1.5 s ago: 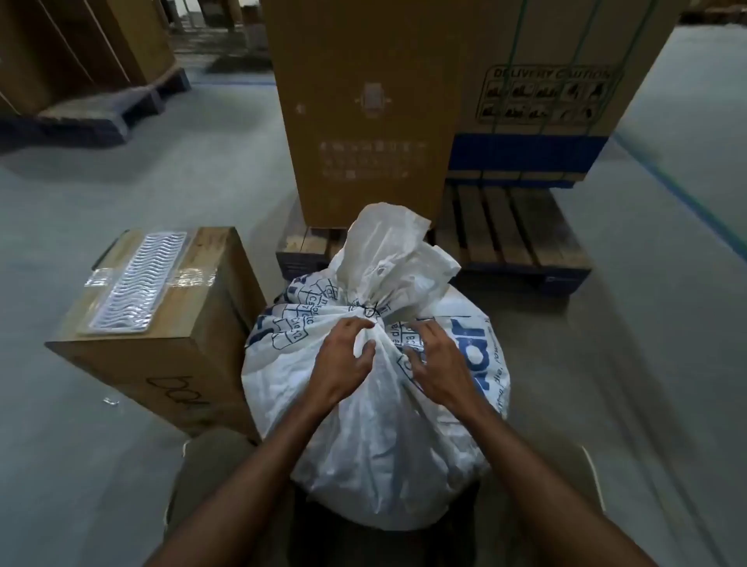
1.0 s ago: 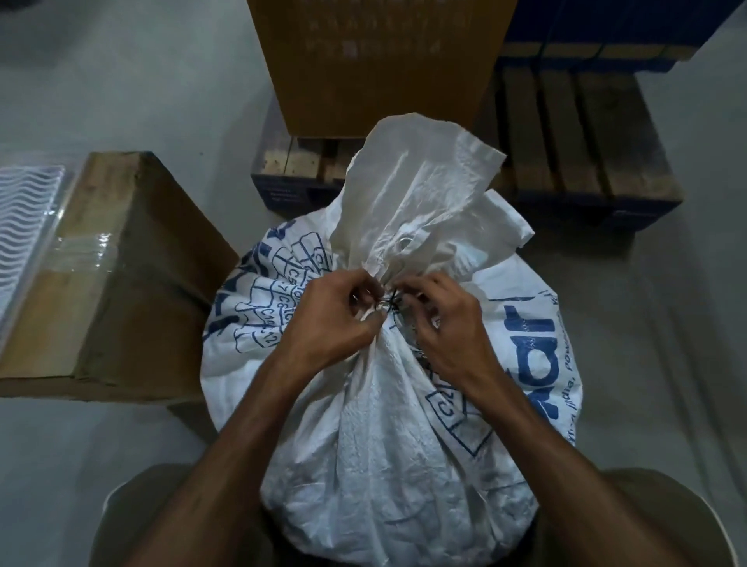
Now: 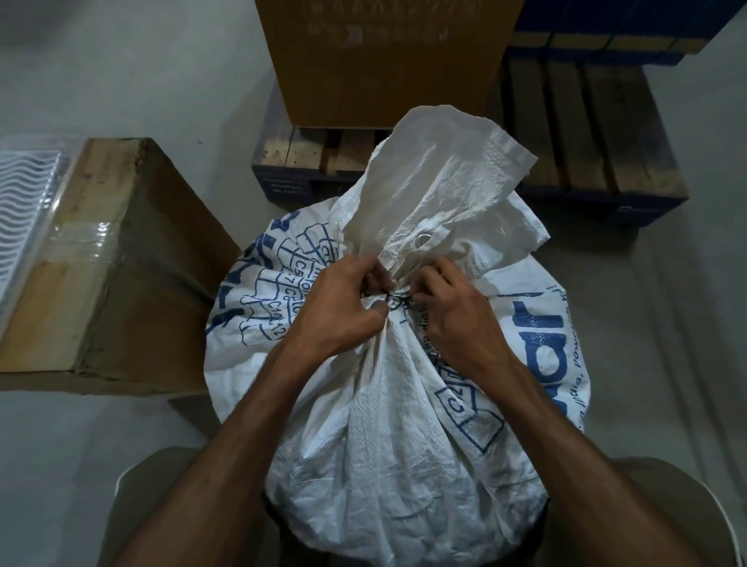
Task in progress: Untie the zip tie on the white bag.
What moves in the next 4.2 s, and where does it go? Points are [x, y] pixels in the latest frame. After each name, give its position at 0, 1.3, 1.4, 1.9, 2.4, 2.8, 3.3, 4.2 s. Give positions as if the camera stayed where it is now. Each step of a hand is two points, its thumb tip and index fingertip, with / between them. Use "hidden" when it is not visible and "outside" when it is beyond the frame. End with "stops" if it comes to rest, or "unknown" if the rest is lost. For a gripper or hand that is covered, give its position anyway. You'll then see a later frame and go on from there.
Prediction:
black zip tie: [397, 297] [374, 283] [374, 286] [379, 290] [383, 289] [390, 290] [393, 292] [387, 283]
left hand: [379, 306]/[390, 290] [359, 266]/[365, 274] [360, 267]/[368, 274] [363, 292]/[372, 283] [375, 294]/[377, 285] [387, 289]/[383, 285] [384, 292]/[387, 287] [369, 263]/[343, 242]
right hand: [419, 295]/[415, 289] [389, 295]/[394, 283] [389, 295]/[390, 287] [391, 293]/[394, 293] [400, 292]/[402, 293] [402, 297]/[407, 299] [404, 299]/[409, 299] [407, 291]/[409, 293]

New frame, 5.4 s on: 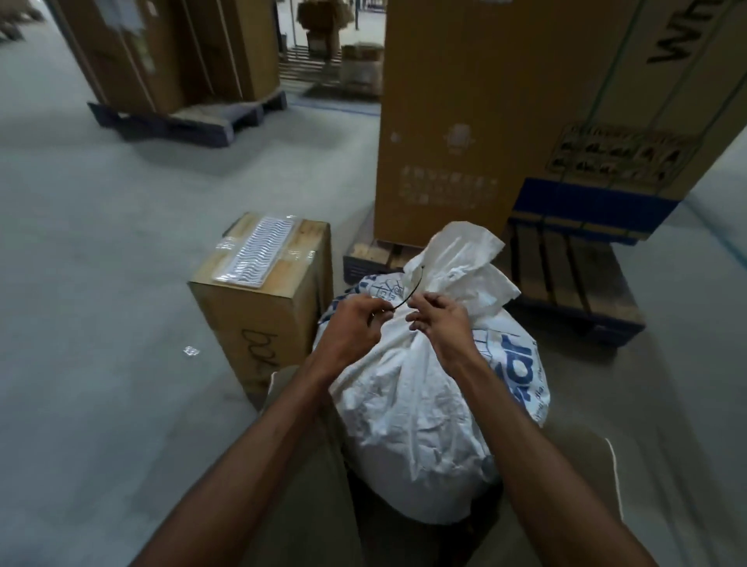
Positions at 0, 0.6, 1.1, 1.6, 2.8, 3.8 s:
white woven bag with blue print: [420, 380] [420, 380] [420, 380] [420, 380] [432, 355] [430, 350]
black zip tie: [403, 303] [276, 263] [263, 241] [258, 255] stops
left hand: [388, 314]/[393, 308] [268, 275]/[268, 271] [258, 252]/[255, 244] [293, 274]/[291, 261] [436, 310]/[427, 296] [429, 310]/[414, 296]
right hand: [413, 296]/[411, 301] [284, 245]/[289, 246] [270, 223]/[278, 223] [315, 262]/[316, 258] [440, 308]/[441, 317] [437, 310]/[445, 306]

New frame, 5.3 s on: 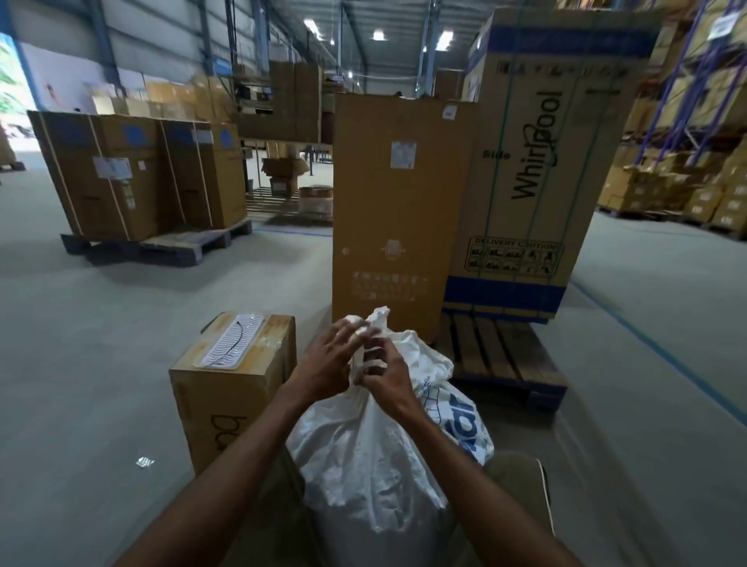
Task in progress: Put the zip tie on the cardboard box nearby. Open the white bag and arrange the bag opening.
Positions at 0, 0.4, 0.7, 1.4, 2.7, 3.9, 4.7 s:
white woven bag with blue print: [379, 444] [381, 435] [382, 425] [383, 425] [379, 450] [382, 444] [374, 444]
left hand: [352, 370]/[370, 325] [354, 351]/[362, 344] [340, 347]/[345, 345] [336, 343]/[339, 333] [341, 370]/[357, 316] [381, 454]/[389, 442] [370, 468]/[368, 461]
right hand: [357, 378]/[364, 347] [372, 358]/[379, 322] [394, 346]/[396, 343] [403, 347]/[390, 335] [392, 370]/[394, 361] [417, 472]/[415, 449] [410, 442]/[400, 434]

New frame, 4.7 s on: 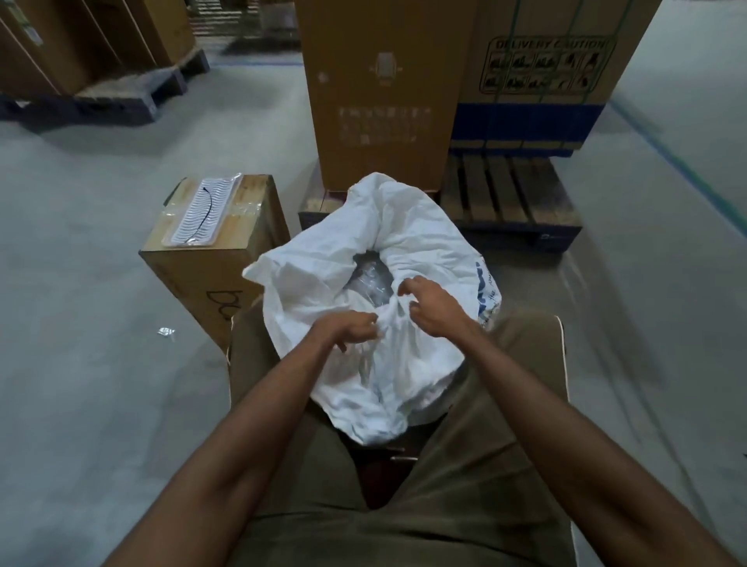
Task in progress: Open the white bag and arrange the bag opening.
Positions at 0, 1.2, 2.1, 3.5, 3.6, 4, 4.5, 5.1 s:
white woven bag with blue print: [376, 310] [365, 277] [366, 254] [367, 267] [366, 271] [365, 281] stops
left hand: [373, 332]/[372, 324] [358, 196]/[336, 183] [355, 130]/[359, 145] [405, 164]/[400, 165] [402, 172]/[400, 175] [401, 173]/[396, 189] [396, 169]/[383, 192] [416, 180]/[406, 186]
right hand: [415, 306]/[403, 298] [397, 190]/[401, 185] [384, 143]/[383, 143] [405, 158]/[402, 177] [405, 154]/[401, 177] [407, 171]/[412, 186] [410, 178]/[420, 186] [434, 179]/[436, 190]

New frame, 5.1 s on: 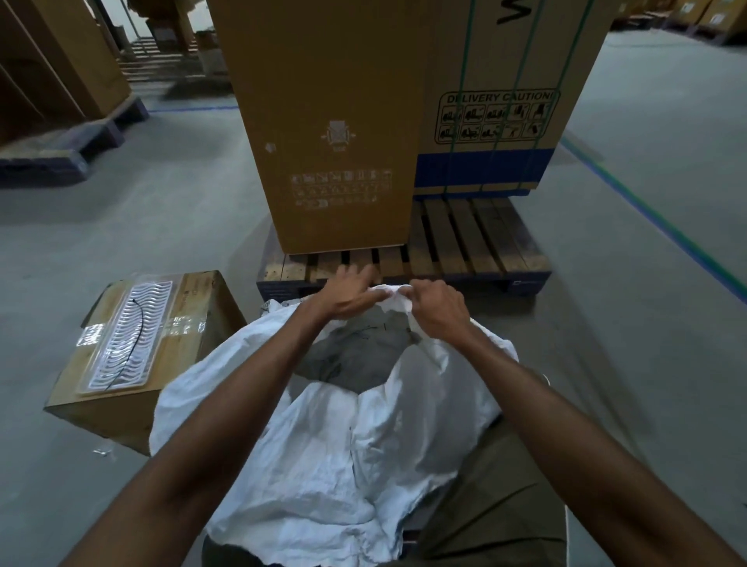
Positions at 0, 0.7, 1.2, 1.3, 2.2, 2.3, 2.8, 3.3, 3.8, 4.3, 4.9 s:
white woven bag with blue print: [338, 421] [332, 417] [334, 417] [333, 416] [334, 419] [337, 420] [334, 416] [343, 403] [354, 400] stops
left hand: [386, 288]/[375, 289] [401, 288]/[392, 300] [386, 275]/[375, 293] [386, 279]/[380, 297] [404, 291]/[401, 287] [406, 310]/[422, 272] [410, 293]/[407, 284] [439, 287]/[444, 270] [426, 279]/[440, 251] [466, 317]/[489, 291] [476, 306]/[465, 316]
right hand: [407, 288]/[410, 296] [406, 271]/[398, 299] [413, 293]/[430, 304] [419, 299]/[428, 311] [435, 306]/[440, 310] [442, 306]/[439, 311] [431, 318]/[442, 320] [463, 316]/[478, 311] [463, 327]/[468, 327] [491, 317]/[484, 302] [487, 297]/[478, 314]

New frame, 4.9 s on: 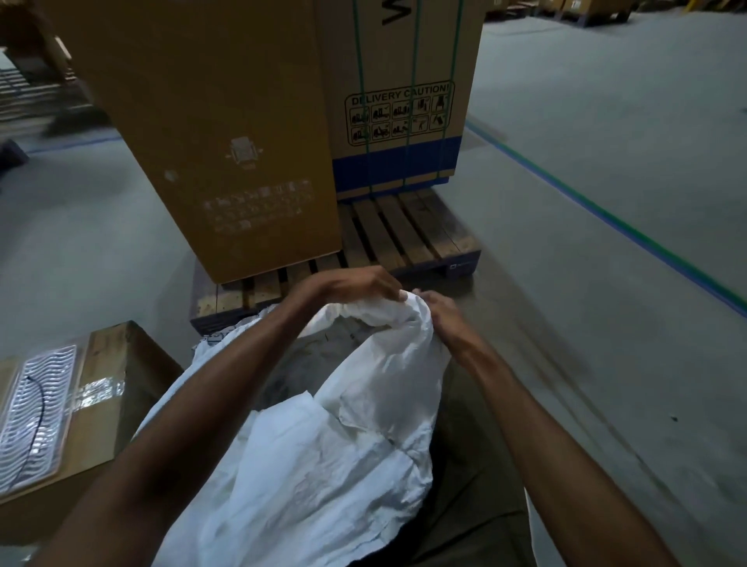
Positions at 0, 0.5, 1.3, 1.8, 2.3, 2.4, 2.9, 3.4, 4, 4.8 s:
white woven bag with blue print: [303, 427] [297, 429] [274, 421] [283, 420] [296, 424] [296, 423] [297, 423] [288, 419] [280, 423] [319, 509]
left hand: [401, 303]/[392, 316] [399, 278]/[380, 293] [389, 383]/[377, 339] [357, 330]/[353, 307] [403, 272]/[372, 288] [400, 280]/[371, 286] [404, 268]/[383, 277] [379, 414]/[381, 366] [340, 389]/[338, 360] [274, 430]/[289, 409]
right hand: [412, 292]/[407, 310] [398, 303]/[400, 318] [378, 297]/[396, 316] [404, 285]/[380, 302] [412, 287]/[415, 306] [401, 304]/[403, 320] [414, 310]/[396, 323] [422, 320]/[408, 323] [356, 354]/[336, 365] [354, 435]/[374, 379]

